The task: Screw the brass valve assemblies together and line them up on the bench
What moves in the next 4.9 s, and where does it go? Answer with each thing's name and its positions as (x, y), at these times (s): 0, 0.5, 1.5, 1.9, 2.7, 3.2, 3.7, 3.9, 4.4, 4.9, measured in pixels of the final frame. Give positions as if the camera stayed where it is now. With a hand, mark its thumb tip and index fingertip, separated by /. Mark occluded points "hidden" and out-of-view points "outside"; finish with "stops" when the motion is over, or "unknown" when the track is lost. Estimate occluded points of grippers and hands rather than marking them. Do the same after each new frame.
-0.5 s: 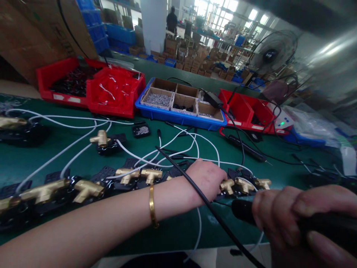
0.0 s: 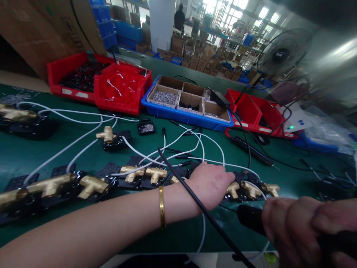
black electric screwdriver with yellow cord sleeve: hidden hidden (355, 247) outside (348, 229) (328, 213) hidden outside outside hidden
left hand: (226, 185)/(227, 187) (224, 184)/(225, 186) (222, 181)/(223, 186) (234, 205)/(237, 188) (229, 197)/(228, 196) (231, 195)/(229, 195) (243, 199)/(248, 181) (263, 195)/(268, 191) (262, 199)/(265, 195) (256, 195)/(264, 194)

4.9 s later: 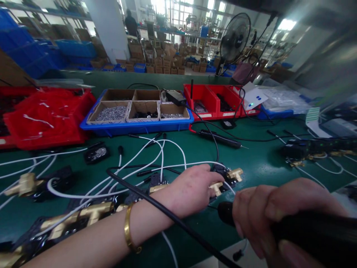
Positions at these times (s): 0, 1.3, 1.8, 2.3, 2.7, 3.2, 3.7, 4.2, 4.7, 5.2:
black electric screwdriver with yellow cord sleeve: hidden (238, 227) (241, 228) (341, 234) (309, 210) (290, 204) (276, 201) (273, 199) outside (344, 205)
left hand: (218, 191)/(227, 185) (221, 195)/(222, 195) (222, 196)/(221, 199) (218, 194)/(228, 184) (220, 195)/(229, 184) (220, 195)/(229, 184) (221, 196)/(228, 189) (220, 195)/(227, 189) (222, 197)/(228, 182) (239, 176)/(241, 173)

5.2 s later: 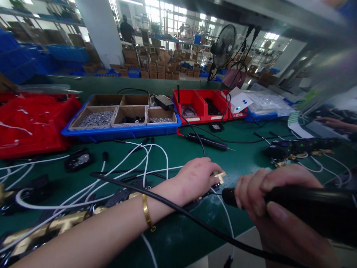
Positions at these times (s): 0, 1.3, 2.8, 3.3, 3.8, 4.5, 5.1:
black electric screwdriver with yellow cord sleeve: (287, 203) (251, 189) (231, 186) (240, 194) (333, 204) (299, 180) (281, 174)
right hand: (272, 200)/(279, 195) (240, 206)/(243, 180) (228, 187)/(236, 191) (235, 194)/(239, 195) (350, 205)/(346, 197) (293, 177)/(297, 174) (269, 173)/(273, 171)

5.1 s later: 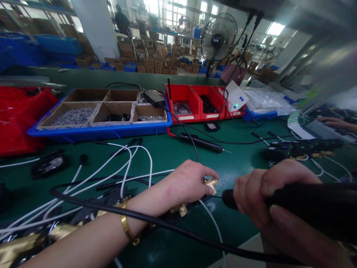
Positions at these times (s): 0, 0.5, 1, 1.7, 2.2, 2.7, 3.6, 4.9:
black electric screwdriver with yellow cord sleeve: (287, 203) (262, 192) hidden hidden hidden (51, 111) (63, 103) (68, 161)
brass valve assembly with white cable: hidden hidden hidden (176, 233) (165, 245) hidden hidden hidden
brass valve assembly with white cable: (211, 185) (211, 185) (207, 183) (208, 193) stops
left hand: (214, 192)/(219, 181) (213, 191)/(219, 183) (211, 192)/(212, 186) outside/(183, 228) outside outside outside unknown
right hand: (271, 200)/(276, 196) (254, 194)/(257, 192) unknown

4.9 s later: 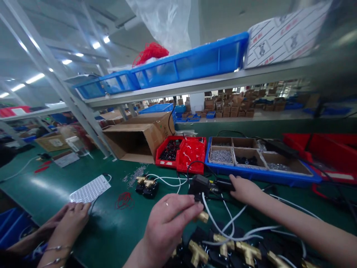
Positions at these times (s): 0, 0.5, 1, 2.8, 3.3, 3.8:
black electric screwdriver with yellow cord sleeve: (226, 185) (228, 188) (229, 187) (258, 201) stops
brass valve assembly with white cable: (200, 206) (139, 196) (126, 249) hidden hidden (246, 240)
brass valve assembly with white cable: (150, 264) (150, 264) (150, 264) hidden hidden (259, 238)
brass valve assembly with white cable: (174, 249) (174, 249) (174, 249) hidden hidden outside
brass valve assembly with white cable: (197, 254) (197, 254) (197, 254) (197, 254) outside outside
brass valve assembly with white cable: (224, 246) (224, 246) (224, 246) (224, 246) (278, 263) outside
brass valve assembly with white cable: (248, 252) (248, 252) (248, 252) (248, 252) outside outside
brass valve assembly with white cable: (277, 261) (277, 261) (277, 261) (277, 261) outside outside
left hand: (188, 214)/(205, 206) (119, 218)/(133, 203) (107, 267)/(125, 251) unknown
right hand: (229, 190)/(230, 182) (233, 190)/(234, 182) (235, 189)/(236, 182) outside unknown

